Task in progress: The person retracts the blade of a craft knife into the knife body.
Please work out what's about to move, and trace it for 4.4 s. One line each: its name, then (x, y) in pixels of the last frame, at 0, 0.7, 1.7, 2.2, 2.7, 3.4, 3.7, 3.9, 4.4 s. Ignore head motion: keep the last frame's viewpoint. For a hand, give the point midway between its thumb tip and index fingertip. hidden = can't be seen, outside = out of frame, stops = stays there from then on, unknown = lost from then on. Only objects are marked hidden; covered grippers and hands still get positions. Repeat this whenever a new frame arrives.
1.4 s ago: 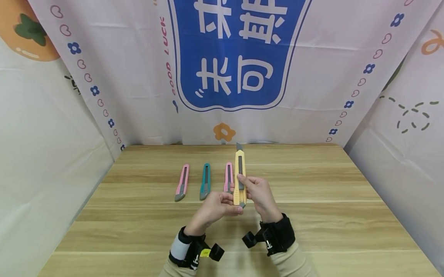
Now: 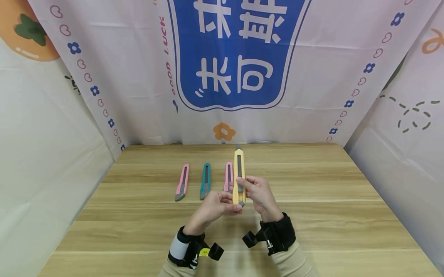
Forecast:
yellow craft knife: (239, 178) (239, 177) (238, 175) (237, 174) (237, 174) (242, 172) (239, 173) (238, 171) (165, 173)
left hand: (234, 204) (234, 203) (234, 201) (233, 200) (233, 199) (234, 190) (233, 187) (230, 185) (161, 184)

